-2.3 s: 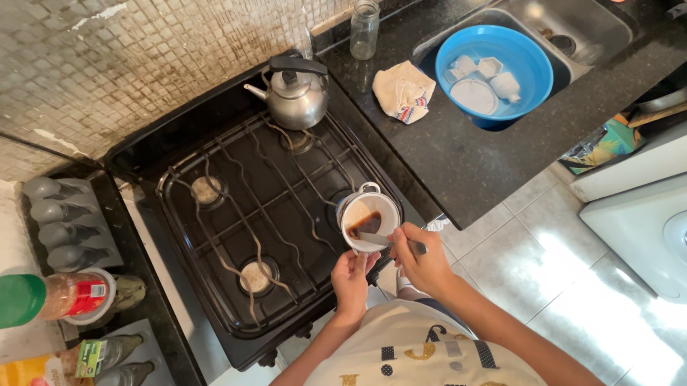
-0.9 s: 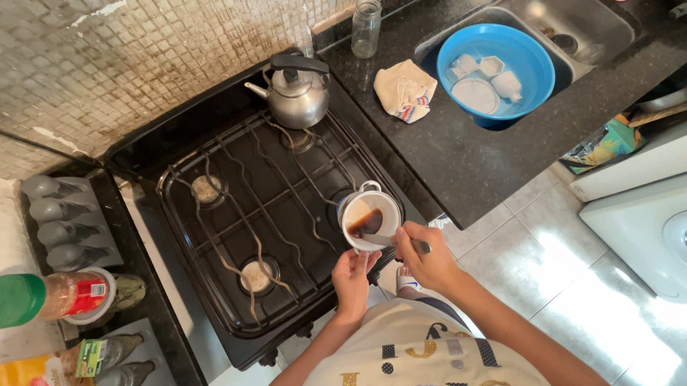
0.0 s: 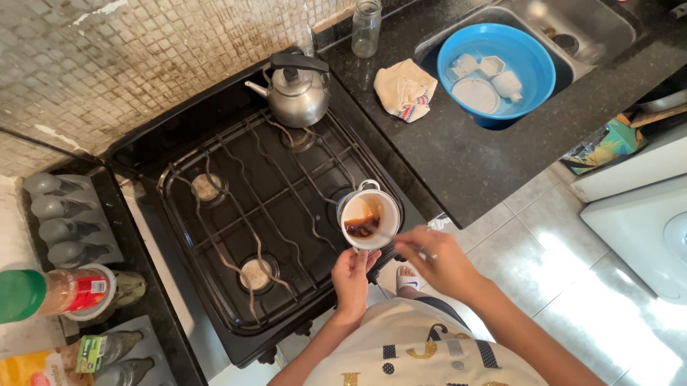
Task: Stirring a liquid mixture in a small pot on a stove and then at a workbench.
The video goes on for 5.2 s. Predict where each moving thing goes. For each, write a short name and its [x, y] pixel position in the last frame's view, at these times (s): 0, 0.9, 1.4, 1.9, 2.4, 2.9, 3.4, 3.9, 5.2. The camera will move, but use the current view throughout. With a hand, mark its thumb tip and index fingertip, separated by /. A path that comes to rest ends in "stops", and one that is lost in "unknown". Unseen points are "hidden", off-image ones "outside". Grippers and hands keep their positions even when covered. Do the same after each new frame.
metal table knife: [395, 240] [392, 231] [401, 225] [398, 228] [399, 227] [401, 226] [401, 226] [398, 227] [403, 221]
right hand: [399, 249]/[394, 241] [400, 240]/[391, 233] [408, 232]/[402, 228] [407, 226]/[399, 230] [408, 225]/[400, 230] [410, 227]/[403, 229] [409, 226]/[403, 229] [407, 227]/[402, 230] [420, 206]/[408, 214]

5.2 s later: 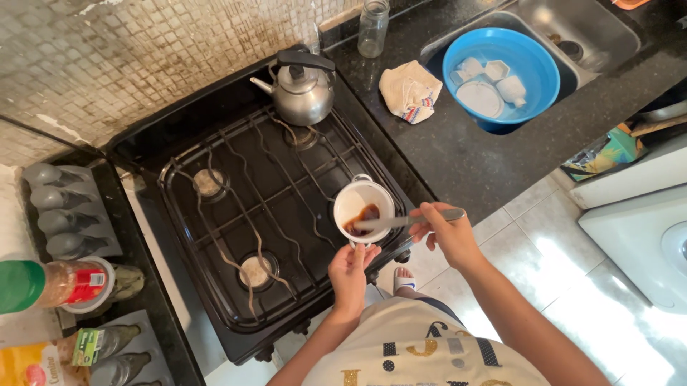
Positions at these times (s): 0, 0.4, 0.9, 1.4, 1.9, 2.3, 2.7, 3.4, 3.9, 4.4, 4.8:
small white enamel pot: [363, 210] [355, 199] [352, 199] [353, 206] stops
metal table knife: [406, 221] [388, 198] [375, 204] [375, 201] [376, 203] [377, 204] [379, 206] [380, 200] [371, 203] [373, 196] [369, 201]
left hand: [362, 244]/[366, 243] [345, 224]/[350, 230] [345, 227]/[343, 232] [342, 233]/[337, 239] [352, 221]/[348, 197] [360, 219]/[353, 203] [314, 247]/[321, 250] [306, 261]/[312, 254] [310, 265]/[316, 266] stops
right hand: [423, 206]/[411, 214] [395, 196]/[393, 192] [368, 212]/[385, 223] [370, 205]/[369, 201] [352, 218]/[358, 211] [357, 207]/[367, 210] [375, 207]/[378, 204] [383, 196]/[390, 193] [373, 203]/[376, 201] [371, 199]/[373, 197] [368, 203]/[372, 202]

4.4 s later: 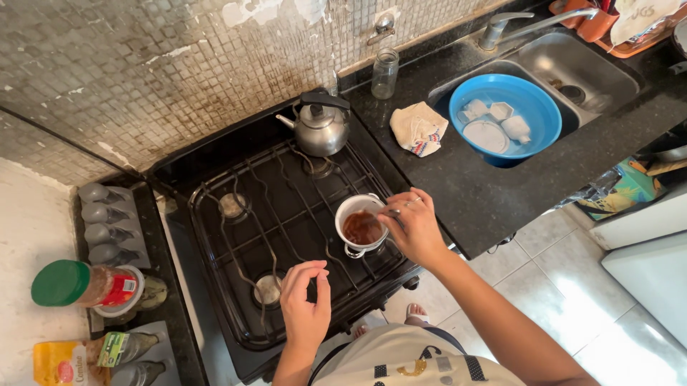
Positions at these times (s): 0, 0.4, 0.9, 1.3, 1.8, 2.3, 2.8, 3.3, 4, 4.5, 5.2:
metal table knife: [381, 217] [377, 221] [378, 222] [379, 222] [373, 222] [380, 219] [369, 228] hidden hidden [359, 228] [339, 234]
left hand: [320, 274]/[327, 277] [324, 274]/[329, 275] [326, 273]/[331, 276] [326, 274]/[331, 275] [321, 273]/[327, 274] [324, 274]/[329, 275] [327, 274]/[332, 277] [328, 274]/[333, 275] [366, 234]/[363, 207] [366, 228]/[365, 222] [340, 235]/[344, 230]
right hand: [379, 218]/[381, 217] [376, 222]/[380, 222] [378, 223]/[382, 223] [380, 222]/[381, 221] [376, 223]/[376, 222] [378, 220]/[381, 220] [368, 232]/[368, 226] [362, 241]/[362, 233] [363, 235]/[369, 228] [421, 261]/[427, 267] [413, 289]/[417, 291]

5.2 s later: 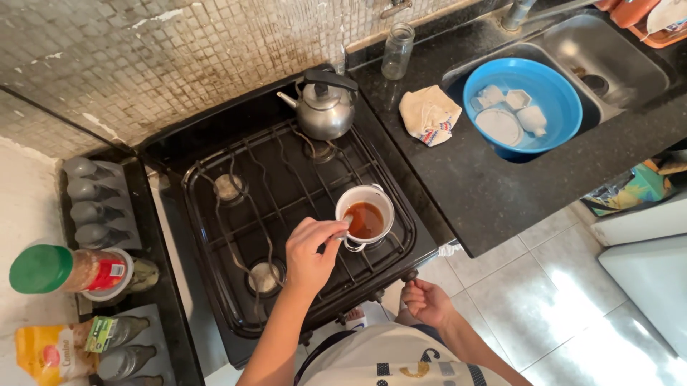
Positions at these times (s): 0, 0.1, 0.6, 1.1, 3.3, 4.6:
small white enamel pot: [365, 214] [365, 214] [365, 214] [365, 214] [356, 207] [403, 226]
metal table knife: [341, 229] [345, 229] [363, 226] [379, 223] hidden [437, 248]
left hand: [343, 229]/[347, 225] [343, 233]/[351, 229] [374, 238]/[364, 233] [325, 252]/[329, 251] [342, 243]/[353, 241] [370, 253]/[374, 252]
right hand: [412, 280]/[415, 283] [412, 284]/[421, 287] [374, 242]/[371, 222] [375, 227]/[376, 222] [378, 222]/[374, 219] [431, 249]/[430, 244]

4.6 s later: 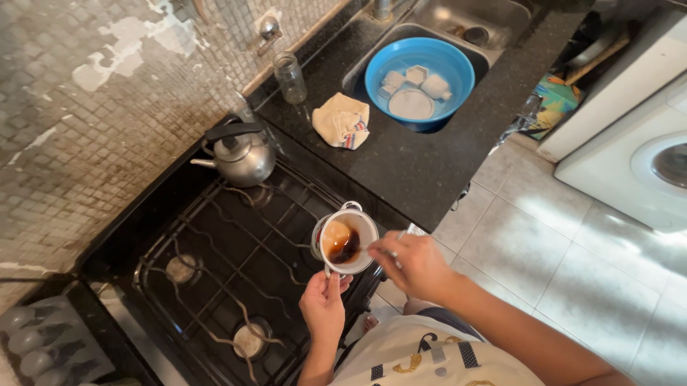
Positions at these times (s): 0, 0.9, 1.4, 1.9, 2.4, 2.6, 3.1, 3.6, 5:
small white enamel pot: [348, 240] [493, 214] [659, 252] outside outside outside outside outside outside
metal table knife: [378, 250] [656, 222] outside outside outside outside outside outside outside
left hand: [334, 275]/[338, 272] [460, 233]/[453, 236] [598, 252]/[590, 252] outside outside outside outside outside outside
right hand: [372, 254]/[371, 249] [599, 224]/[590, 224] outside outside outside outside outside outside outside

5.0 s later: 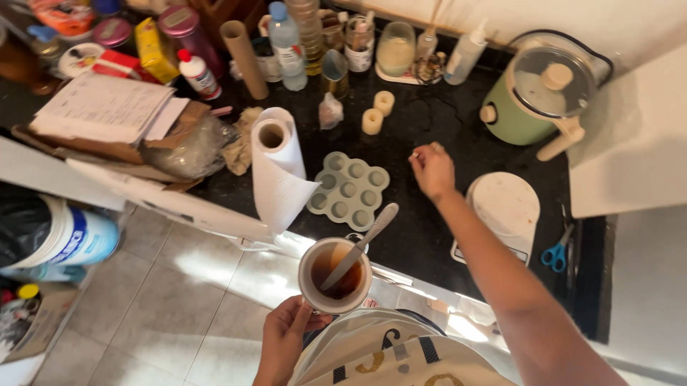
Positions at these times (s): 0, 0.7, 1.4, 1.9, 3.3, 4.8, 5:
small white enamel pot: [335, 276] [390, 245] [464, 164] [462, 163] [446, 159] [464, 160] [460, 157]
metal table knife: [360, 248] [418, 222] [493, 151] [489, 151] [475, 143] [494, 146] [492, 142]
white digital kitchen scale: [502, 219] [518, 226] [527, 232] stops
paper towel roll: [279, 166] [279, 166] [279, 166] [279, 166] [268, 122] [272, 130] [272, 130]
paper towel sheet: hidden hidden hidden hidden [367, 271] [433, 266] [427, 259]
left hand: [310, 301]/[319, 308] [359, 264]/[366, 273] [432, 174]/[435, 179] [433, 172]/[435, 181] [243, 110]/[258, 109] [433, 172]/[427, 176] [428, 169]/[425, 175]
right hand: [412, 157]/[415, 155] [473, 219]/[483, 200] [487, 256]/[506, 234] [484, 258]/[495, 240] [390, 290]/[400, 287] [455, 270]/[484, 244] [446, 263]/[451, 241]

